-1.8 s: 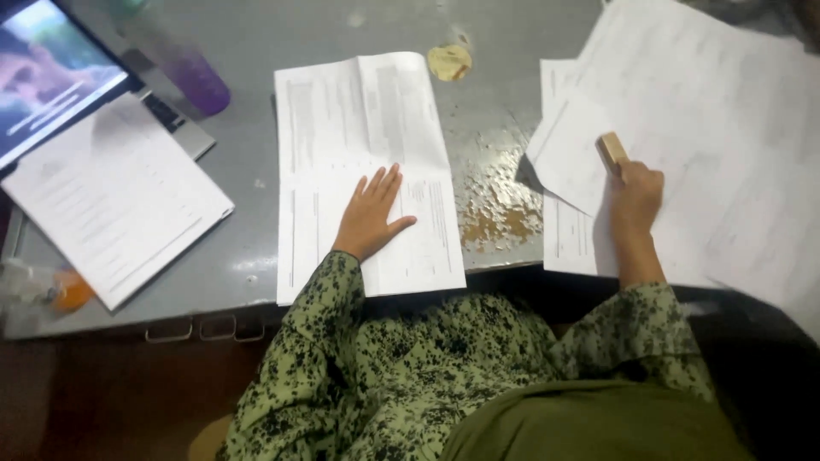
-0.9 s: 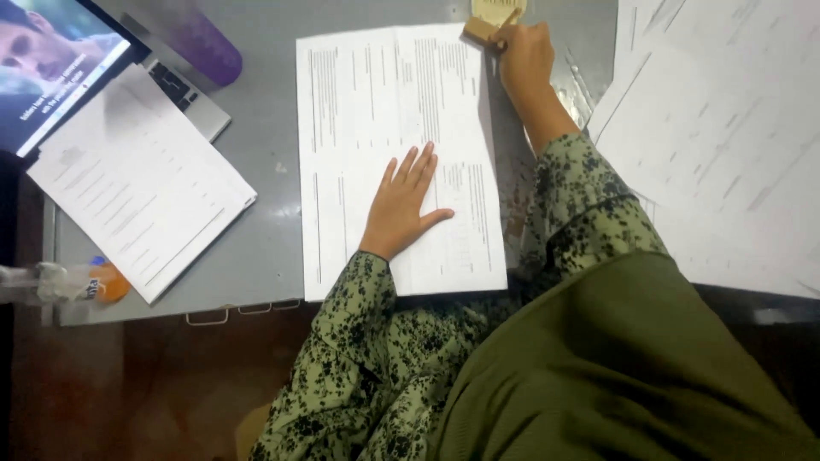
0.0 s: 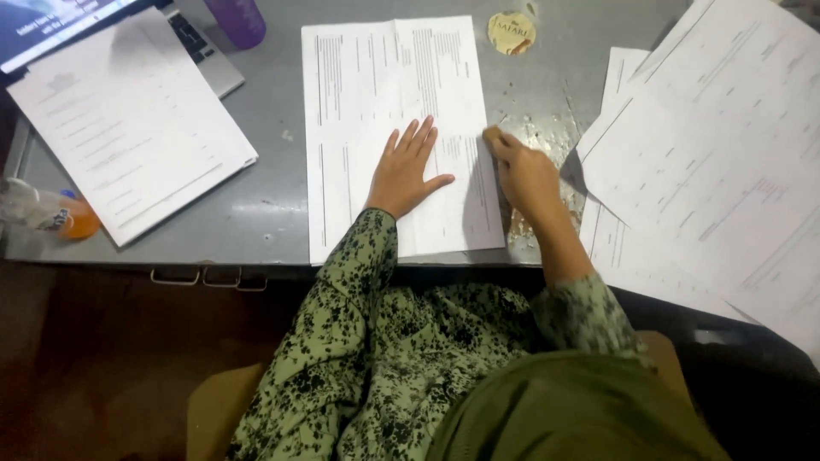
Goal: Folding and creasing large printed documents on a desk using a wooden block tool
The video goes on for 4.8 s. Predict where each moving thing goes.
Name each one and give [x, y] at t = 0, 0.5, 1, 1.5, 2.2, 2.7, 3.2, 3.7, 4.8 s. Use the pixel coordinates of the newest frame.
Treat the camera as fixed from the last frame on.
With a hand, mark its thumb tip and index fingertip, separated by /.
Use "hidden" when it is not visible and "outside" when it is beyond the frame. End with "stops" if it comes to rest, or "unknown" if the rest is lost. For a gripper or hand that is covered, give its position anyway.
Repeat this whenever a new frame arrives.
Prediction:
folded large printed sheet: [401, 138] [395, 141] [393, 138] [393, 139] [395, 145] [428, 175] [426, 175] [413, 177] [402, 168]
wooden block: [497, 142] [481, 221] [504, 221] [469, 93] [507, 69] stops
left hand: [458, 181]/[436, 130] [453, 177]/[432, 127] [442, 173]/[432, 139] [445, 177]/[433, 143] [421, 166]/[417, 150] [363, 284]/[379, 294] [416, 291]/[416, 276] [389, 271]/[392, 270] [395, 265]/[400, 264]
right hand: [501, 159]/[486, 140] [500, 241]/[486, 213] [519, 246]/[506, 215] [479, 123]/[468, 96] [439, 138]/[439, 109] [427, 220]/[437, 198] [412, 282]/[387, 256] [417, 279]/[413, 260] [410, 272]/[407, 252]

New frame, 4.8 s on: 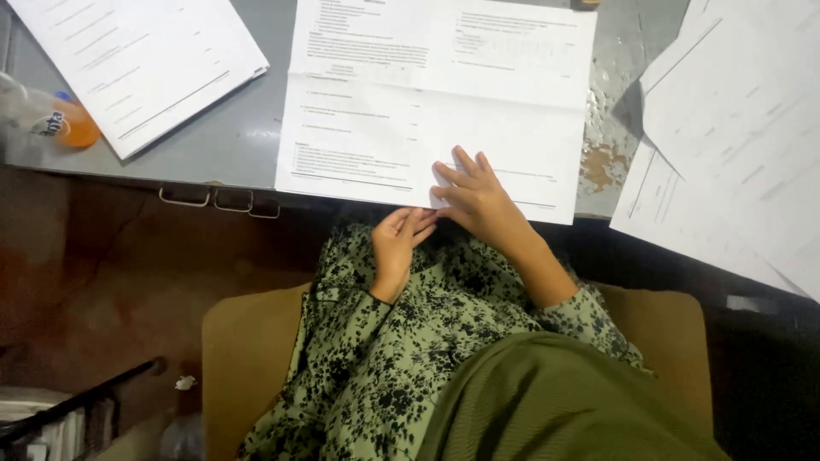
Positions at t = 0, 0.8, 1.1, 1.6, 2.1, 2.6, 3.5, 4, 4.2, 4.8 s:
folded large printed sheet: [436, 100] [440, 101] [441, 101] [442, 99] [443, 97] [456, 103] [473, 97] stops
left hand: [419, 209]/[423, 208] [420, 209]/[423, 207] [422, 208]/[424, 207] [422, 208]/[424, 208] [421, 207]/[425, 206] [419, 202]/[414, 204] [372, 83]/[364, 73] [372, 81]/[365, 76] [373, 84]/[366, 77] [373, 89]/[362, 72]
right hand: [434, 217]/[433, 195] [434, 211]/[431, 206] [433, 210]/[431, 207] [434, 212]/[431, 207] [436, 214]/[434, 208] [446, 218]/[427, 205] [398, 148]/[379, 121] stops

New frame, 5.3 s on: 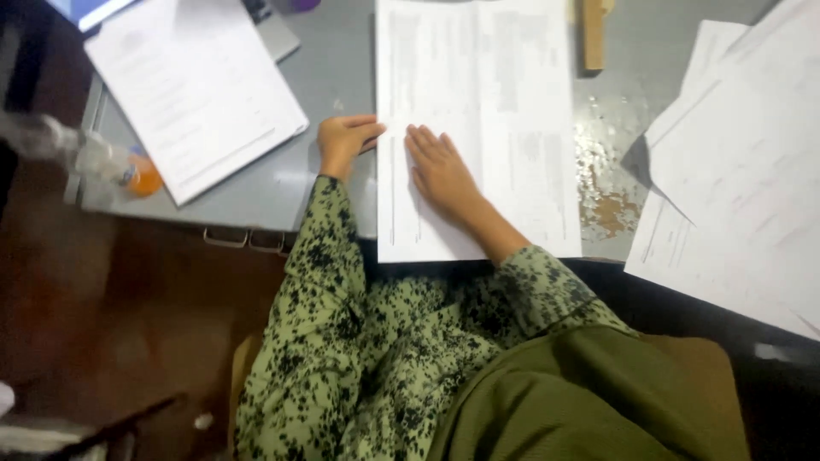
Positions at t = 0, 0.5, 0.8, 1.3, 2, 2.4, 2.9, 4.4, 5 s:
folded large printed sheet: [477, 128] [475, 126] [475, 127] [470, 115] [472, 118] [473, 119] [470, 115] [465, 110] [463, 112]
left hand: [384, 128]/[375, 117] [383, 127]/[369, 116] [386, 127]/[372, 115] [381, 115]/[366, 101] [383, 116]/[369, 104] [383, 115]/[370, 104] [380, 116]/[365, 101] [504, 149]/[500, 118] [501, 152]/[494, 116]
right hand: [413, 171]/[403, 138] [493, 148]/[494, 122] [530, 142]/[536, 118] [492, 134]/[512, 105] [478, 139]/[467, 111] [403, 157]/[409, 120] [469, 143]/[485, 110] [519, 136]/[530, 107] [578, 95]/[586, 76]

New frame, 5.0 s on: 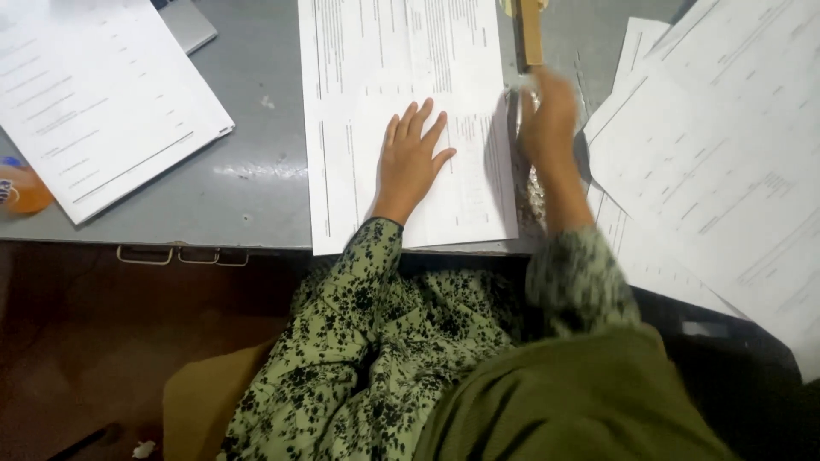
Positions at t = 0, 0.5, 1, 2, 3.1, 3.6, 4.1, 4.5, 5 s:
wooden block: [530, 28] [539, 18] [519, 70] [474, 184] hidden hidden hidden hidden hidden
left hand: [452, 151]/[443, 113] [449, 151]/[440, 117] [439, 134]/[430, 97] [442, 145]/[432, 102] [444, 157]/[410, 97] [452, 145]/[421, 90] stops
right hand: [525, 91]/[532, 71] [535, 34]/[558, 1] [447, 121]/[463, 79] [477, 204]/[479, 169] [431, 92]/[430, 66] unknown

